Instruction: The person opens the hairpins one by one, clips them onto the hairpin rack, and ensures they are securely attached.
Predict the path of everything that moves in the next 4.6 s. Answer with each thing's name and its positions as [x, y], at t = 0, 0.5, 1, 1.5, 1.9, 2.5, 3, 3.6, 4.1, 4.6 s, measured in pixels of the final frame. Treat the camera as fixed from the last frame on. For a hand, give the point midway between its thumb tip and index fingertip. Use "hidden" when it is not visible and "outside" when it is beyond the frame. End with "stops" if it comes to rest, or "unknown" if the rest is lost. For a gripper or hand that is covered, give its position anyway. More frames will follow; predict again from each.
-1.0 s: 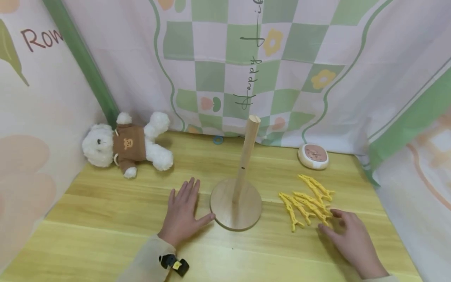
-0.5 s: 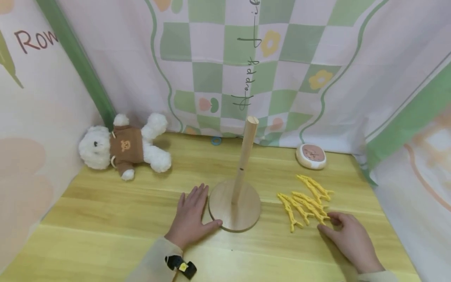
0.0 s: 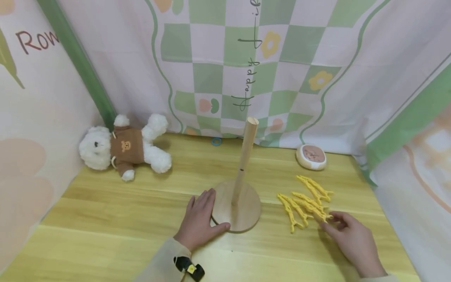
yellow hairpin: [310, 208] [302, 208] [288, 210] [277, 209] [268, 208] [259, 207] [255, 207] [253, 206] [250, 205] [249, 204]
right hand: [334, 218] [325, 219] [309, 222] [297, 221] [289, 220] [280, 218] [276, 216] [274, 214] [270, 213] [268, 212]

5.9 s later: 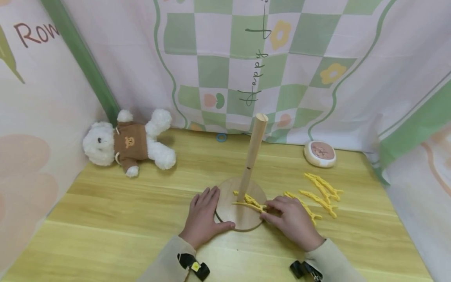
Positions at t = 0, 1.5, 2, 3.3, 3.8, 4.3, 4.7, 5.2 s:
yellow hairpin: [293, 204] [293, 204] [293, 204] [293, 204] [293, 204] [293, 204] [293, 204] [298, 213]
right hand: [271, 211] [266, 209] [263, 208] [267, 204] [277, 212] [292, 222] [301, 225] [312, 225]

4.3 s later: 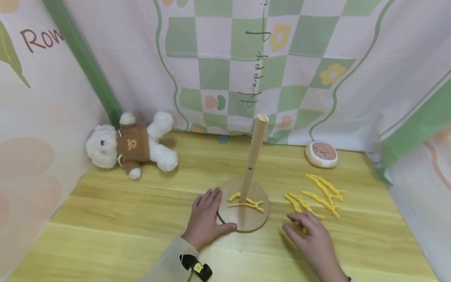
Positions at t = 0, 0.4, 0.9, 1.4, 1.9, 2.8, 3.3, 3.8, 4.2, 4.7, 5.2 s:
yellow hairpin: [295, 205] [295, 205] [299, 211] [296, 215] [293, 220] [279, 211] [270, 209] [266, 207] [264, 205] [260, 204] [259, 203]
right hand: [294, 223] [304, 226] [314, 226] [313, 227] [316, 230] [301, 220] [293, 219] [287, 216] [285, 215] [281, 213] [279, 211]

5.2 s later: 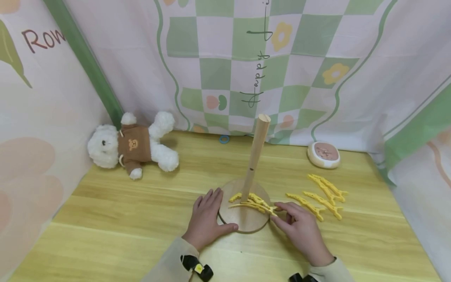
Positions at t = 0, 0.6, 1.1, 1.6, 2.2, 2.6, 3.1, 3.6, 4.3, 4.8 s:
yellow hairpin: [260, 204] [259, 203] [256, 203] [255, 203] [254, 202] [253, 202] [252, 202] [250, 201] stops
right hand: [281, 212] [280, 211] [278, 211] [277, 210] [277, 210] [277, 210] [277, 210] [274, 208] [269, 207] [269, 206]

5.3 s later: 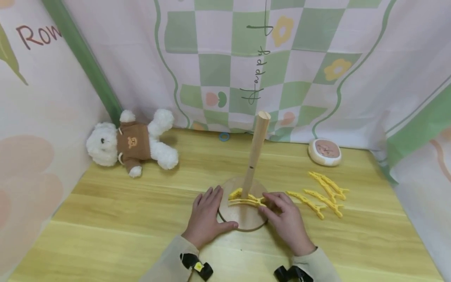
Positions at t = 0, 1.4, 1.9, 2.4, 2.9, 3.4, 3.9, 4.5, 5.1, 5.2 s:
yellow hairpin: [307, 202] [307, 202] [306, 203] [297, 201] [284, 198] [273, 199] [269, 199] [266, 199] [261, 198] [261, 198]
right hand: [271, 202] [321, 207] [325, 212] [320, 205] [305, 205] [295, 206] [289, 206] [286, 206] stops

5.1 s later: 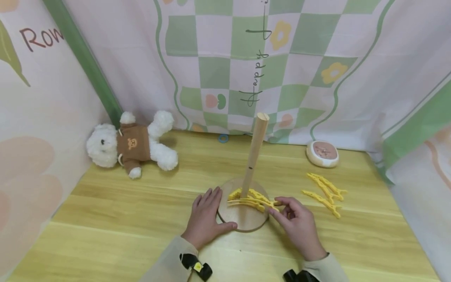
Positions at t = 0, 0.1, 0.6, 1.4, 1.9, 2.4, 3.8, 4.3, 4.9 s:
yellow hairpin: [260, 199] [260, 199] [256, 198] [255, 198] [253, 198] [252, 197] [248, 196] stops
right hand: [281, 207] [281, 207] [277, 206] [277, 206] [275, 205] [272, 204] [268, 200] stops

